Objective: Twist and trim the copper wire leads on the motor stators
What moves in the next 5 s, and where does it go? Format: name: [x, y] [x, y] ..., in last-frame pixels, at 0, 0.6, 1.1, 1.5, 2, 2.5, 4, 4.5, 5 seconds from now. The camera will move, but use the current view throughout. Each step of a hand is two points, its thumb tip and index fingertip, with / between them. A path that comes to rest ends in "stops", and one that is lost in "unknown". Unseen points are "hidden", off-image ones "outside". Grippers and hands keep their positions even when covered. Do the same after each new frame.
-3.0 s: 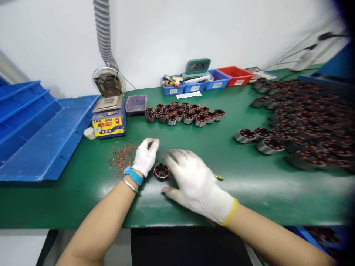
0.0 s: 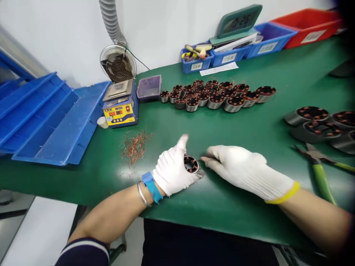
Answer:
copper-wound motor stator: [190, 165] [193, 167] [187, 164] [187, 164] [190, 164] [190, 165] [204, 163] [199, 158] [197, 167]
left hand: [202, 171]/[184, 135] [204, 172]/[190, 137] [196, 174]/[188, 136] [201, 174]/[196, 159] [193, 168]/[194, 162] [191, 169]/[194, 164] unknown
right hand: [204, 157]/[211, 163] [204, 162]/[212, 173] [196, 171]/[193, 163] [201, 165]/[207, 174] [204, 159]/[204, 152] [200, 162]/[213, 173] [217, 162]/[217, 173] [209, 162]/[213, 175] [206, 158]/[212, 176]

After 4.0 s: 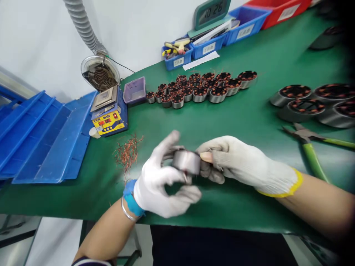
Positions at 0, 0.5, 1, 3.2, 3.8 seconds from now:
green-handled cutting pliers: [308, 142] [308, 142] [308, 142] [213, 176] [221, 166]
copper-wound motor stator: [186, 163] [183, 158] [184, 167] [169, 155] [166, 155]
right hand: [196, 161]/[203, 170] [191, 161]/[200, 172] [189, 157]/[201, 173] [206, 195]/[193, 168] [213, 182]/[206, 160]

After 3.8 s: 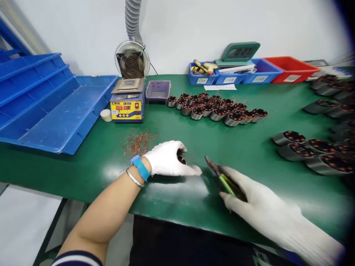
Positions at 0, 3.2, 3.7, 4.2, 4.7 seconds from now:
green-handled cutting pliers: [223, 179] [272, 168] stops
copper-wound motor stator: [181, 155] [298, 161] stops
copper-wound motor stator: [171, 102] [189, 166] [192, 169] [191, 169] [188, 170]
left hand: [197, 171]/[185, 154] [202, 174]/[184, 136] [206, 177]/[187, 139] [205, 180]/[195, 147] [198, 179]/[193, 154]

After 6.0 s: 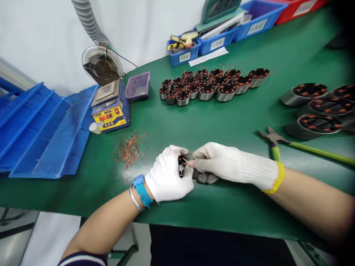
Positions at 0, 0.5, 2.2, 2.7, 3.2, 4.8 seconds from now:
copper-wound motor stator: [183, 166] [184, 166] [189, 170] [185, 163] [186, 168] [173, 156]
left hand: [186, 173]/[187, 155] [190, 165]/[187, 155] [197, 199]/[189, 188] [196, 178]/[188, 158] [193, 171]/[190, 162] [176, 157]/[178, 158]
right hand: [185, 167]/[196, 176] [192, 164]/[201, 176] [202, 168]/[204, 178] [196, 169]/[206, 180] [192, 164]/[204, 176] unknown

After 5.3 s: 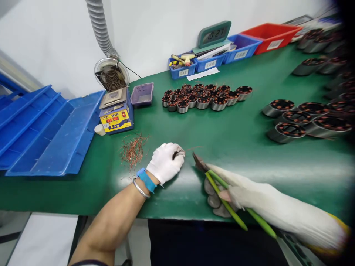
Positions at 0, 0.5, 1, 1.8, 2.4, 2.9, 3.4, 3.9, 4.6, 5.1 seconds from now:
green-handled cutting pliers: [215, 180] [206, 173] [200, 168] [200, 166] [200, 166] [200, 166] [304, 151] [311, 135] stops
copper-wound motor stator: [176, 154] [178, 155] [171, 160] [281, 111] [284, 87] stops
copper-wound motor stator: [243, 93] [243, 93] [243, 93] [243, 93] [243, 93] [243, 93] [243, 93] [241, 89] [186, 157] [191, 158]
left hand: [180, 154]/[182, 156] [181, 155]/[182, 156] [160, 135]/[164, 134] [178, 137]/[170, 135] [177, 136]/[168, 132] [171, 136]/[164, 128] [263, 171]/[253, 140] [172, 145]/[159, 132] [200, 166]/[185, 135] [200, 164]/[184, 132]

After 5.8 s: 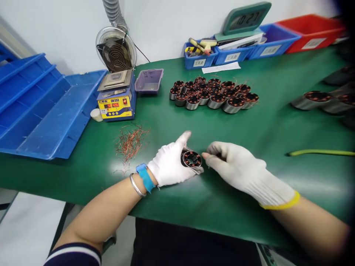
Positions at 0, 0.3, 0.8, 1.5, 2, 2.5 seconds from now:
left hand: [201, 171]/[189, 131] [197, 169]/[189, 130] [196, 171]/[192, 132] [192, 170]/[192, 136] [197, 166]/[198, 158] [195, 166]/[196, 162]
right hand: [204, 153]/[208, 160] [207, 149]/[205, 148] [208, 152]/[203, 156] [201, 169]/[198, 148] [204, 163]/[197, 166] [205, 169]/[206, 167]

